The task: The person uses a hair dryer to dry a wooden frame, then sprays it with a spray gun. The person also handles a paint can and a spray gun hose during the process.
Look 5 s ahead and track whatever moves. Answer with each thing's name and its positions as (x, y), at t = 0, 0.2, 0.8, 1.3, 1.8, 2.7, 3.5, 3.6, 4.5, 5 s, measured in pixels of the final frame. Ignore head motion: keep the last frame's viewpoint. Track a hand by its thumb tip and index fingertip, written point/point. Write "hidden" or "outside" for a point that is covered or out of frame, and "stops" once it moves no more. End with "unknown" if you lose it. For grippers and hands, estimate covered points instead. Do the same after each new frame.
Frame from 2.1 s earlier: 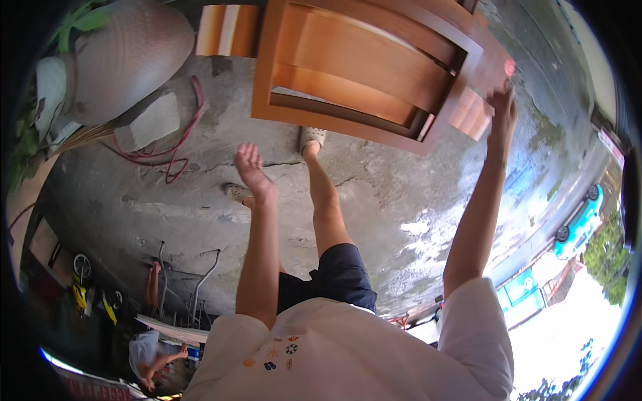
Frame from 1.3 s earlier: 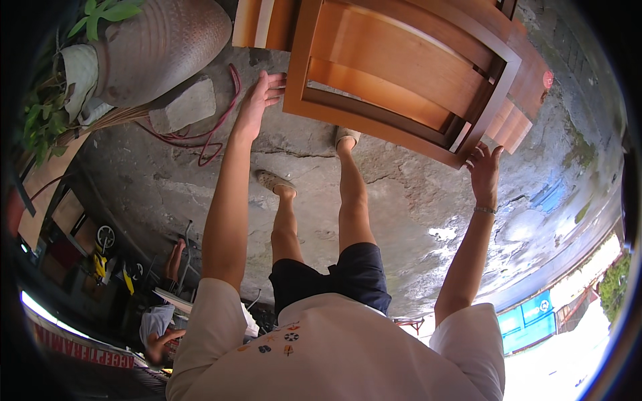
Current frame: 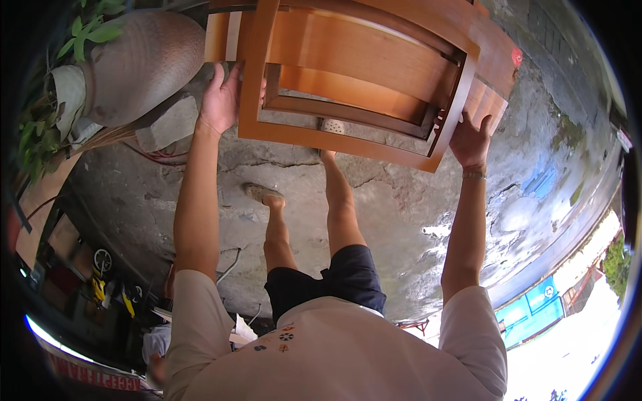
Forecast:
brown wooden picture frame: (357, 76) (347, 81) (159, 261) (140, 307) (105, 301) (96, 251) (58, 222) (57, 220) (40, 213) (38, 212)
left hand: (216, 64)/(253, 61) (196, 85)/(236, 76) (131, 332)/(138, 316) (136, 361)/(137, 350) (103, 312)/(106, 305) (97, 263)/(98, 257) (58, 231)/(58, 225) (58, 229)/(57, 224) (41, 220)/(41, 217) (38, 221)/(39, 218)
right hand: (493, 115)/(455, 101) (492, 117)/(455, 104) (220, 182)/(206, 213) (130, 252)/(142, 267) (109, 232)/(117, 228) (67, 202)/(69, 201) (41, 186)/(42, 183) (40, 184)/(41, 181) unknown

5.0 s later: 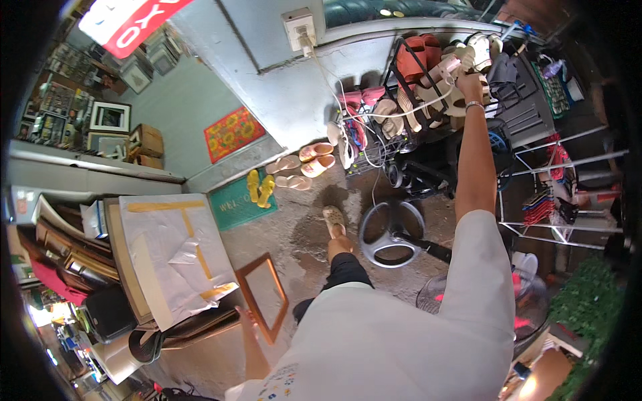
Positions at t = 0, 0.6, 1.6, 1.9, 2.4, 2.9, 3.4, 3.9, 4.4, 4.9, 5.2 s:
brown wooden picture frame: (263, 296) (240, 257) (209, 298) (202, 315) (194, 311) (187, 307) (187, 316) (195, 329) (210, 346) (217, 353) (214, 355)
pink hair dryer: (451, 65) (455, 54) (171, 299) (156, 292) (121, 252) (149, 241) (179, 254) (206, 266) (222, 286) (164, 350) (175, 377)
left hand: (234, 305)/(250, 310) (209, 269)/(227, 271) (190, 303)/(212, 296) (184, 323)/(204, 316) (175, 337)/(195, 328) (171, 341)/(190, 327) (172, 356)/(188, 340) (183, 367)/(196, 349) (201, 377)/(208, 360) (211, 380)/(218, 363) (213, 375)/(218, 359)
right hand: (457, 67)/(466, 79) (463, 77)/(464, 69) (231, 289)/(228, 274) (220, 288)/(212, 276) (177, 250)/(178, 242) (200, 244)/(203, 238) (218, 255)/(224, 249) (239, 261)/(245, 255) (260, 271)/(266, 262) (215, 319)/(207, 311) (217, 329)/(202, 328)

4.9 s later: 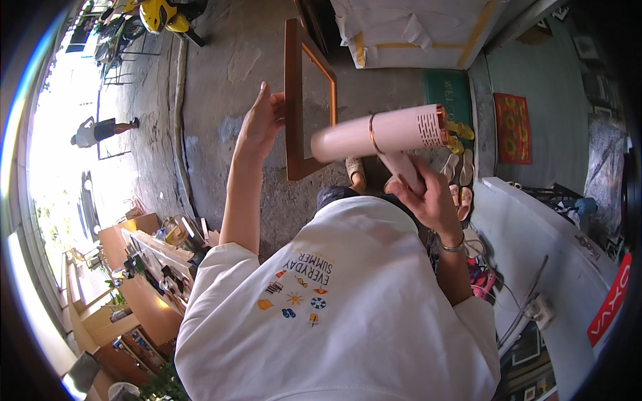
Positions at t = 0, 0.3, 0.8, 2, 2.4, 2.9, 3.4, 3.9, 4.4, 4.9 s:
brown wooden picture frame: (311, 103) (308, 97) (305, 105) (306, 112) (303, 118) (298, 117) (303, 114) (291, 113) (273, 109) (266, 100)
pink hair dryer: (382, 134) (355, 169) (344, 198) (369, 25) (379, 47) (398, 56) (388, 66) (370, 86) (368, 126) (379, 139)
left hand: (263, 85)/(292, 97) (272, 87)/(300, 99) (278, 88)/(306, 101) (276, 95)/(304, 110) (270, 98)/(299, 116) (251, 103)/(280, 116) (231, 98)/(268, 114) (212, 98)/(253, 108) (196, 96)/(232, 97) (202, 84)/(234, 85)
right hand: (393, 183)/(402, 162) (385, 198)/(390, 172) (388, 211)/(381, 180) (389, 85)/(404, 64) (395, 107)/(410, 81) (390, 116)/(400, 104) (385, 100)/(386, 102) (367, 106)/(370, 111) (371, 147)/(378, 151) (383, 186)/(387, 170)

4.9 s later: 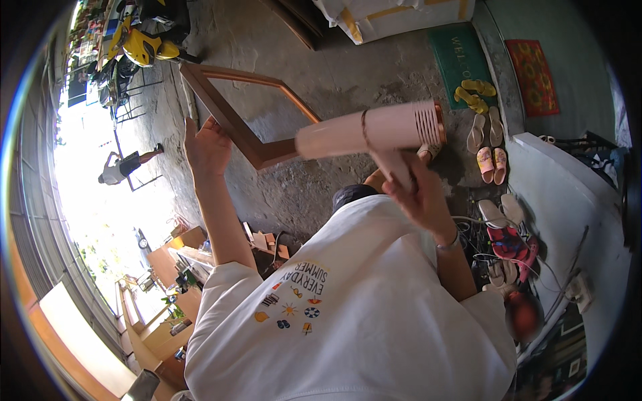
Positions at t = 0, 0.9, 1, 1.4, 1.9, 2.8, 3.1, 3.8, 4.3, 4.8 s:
brown wooden picture frame: (255, 112) (269, 105) (270, 107) (276, 116) (280, 133) (302, 142) (310, 125) (295, 94) (293, 105) (292, 114)
pink hair dryer: (373, 131) (414, 143) (408, 140) (396, 134) (384, 103) (398, 6) (353, 2) (373, 182) outside (392, 46)
left hand: (187, 119)/(219, 108) (175, 109)/(217, 97) (170, 112)/(215, 99) (163, 123)/(212, 113) (155, 149)/(212, 139) (224, 133)/(274, 147) (244, 111)/(295, 126) (212, 82)/(268, 89) (196, 100)/(254, 101) (188, 115)/(248, 114)
right hand: (385, 185)/(390, 163) (416, 174)/(421, 168) (414, 165)/(416, 166) (408, 139)/(406, 153) (398, 110)/(395, 123) (425, 49)/(433, 52) (404, 68)/(419, 37) (389, 208)/(393, 178) (379, 59)/(391, 42) (392, 79)/(399, 77)

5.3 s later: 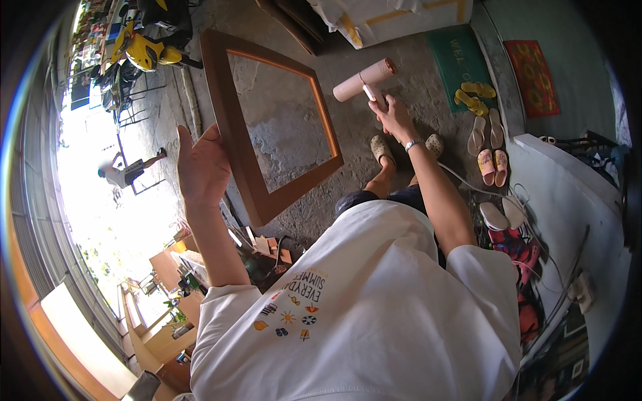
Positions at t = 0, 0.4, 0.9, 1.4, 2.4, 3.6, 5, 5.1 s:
brown wooden picture frame: (275, 120) (270, 116) (273, 111) (271, 105) (266, 110) (324, 132) (313, 118) (312, 121)
pink hair dryer: (364, 80) (383, 121) (366, 161) (373, 229) (389, 149) (482, 43) (428, 45) (415, 42)
left hand: (180, 128)/(224, 121) (186, 122)/(224, 114) (194, 115)/(233, 106) (185, 110)/(224, 97) (167, 111)/(211, 104) (267, 110)/(311, 133) (221, 103)/(276, 116) (216, 107)/(270, 120)
right hand: (370, 102)/(380, 109) (391, 143)/(400, 148) (383, 209)/(388, 179) (386, 232)/(390, 210) (403, 154)/(400, 168) (489, 104)/(499, 92) (414, 118)/(421, 99) (411, 98)/(417, 84)

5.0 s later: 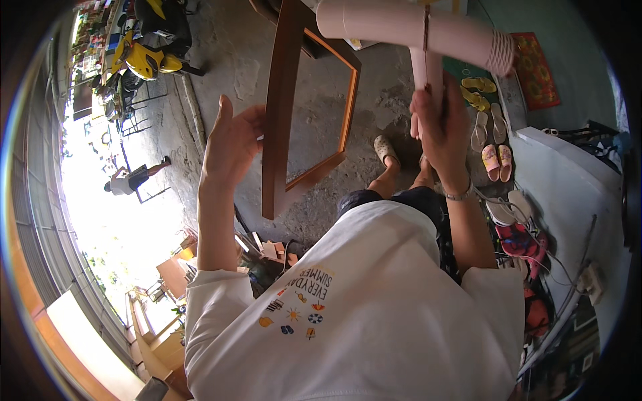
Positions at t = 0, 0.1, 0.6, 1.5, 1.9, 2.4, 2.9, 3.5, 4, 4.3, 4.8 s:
brown wooden picture frame: (312, 108) (311, 111) (310, 109) (288, 100) (286, 94) (293, 91) (302, 114) (309, 136) (308, 140) (300, 131) (293, 111)
pink hair dryer: (421, 30) (409, 28) (408, 54) (390, 116) (387, 141) (327, 114) outside (379, 9) (414, 41) (416, 63) (397, 94)
left hand: (220, 97)/(275, 108) (215, 101)/(269, 111) (209, 106)/(266, 108) (194, 96)/(237, 93) (207, 91)/(250, 89) (225, 93)/(275, 95) (233, 106)/(288, 117) (214, 137)/(275, 151) (184, 146)/(253, 157) (154, 150)/(227, 151) (138, 130)/(207, 119)
right hand: (413, 102)/(419, 83) (409, 83)/(413, 70) (407, 86)/(411, 84) (399, 139)/(406, 145) (406, 188)/(410, 162) (371, 168)/(367, 129) (389, 39)/(402, 23) (432, 19)/(435, 29) (433, 50)/(435, 61) (433, 71)/(430, 82) (418, 102)/(412, 114)

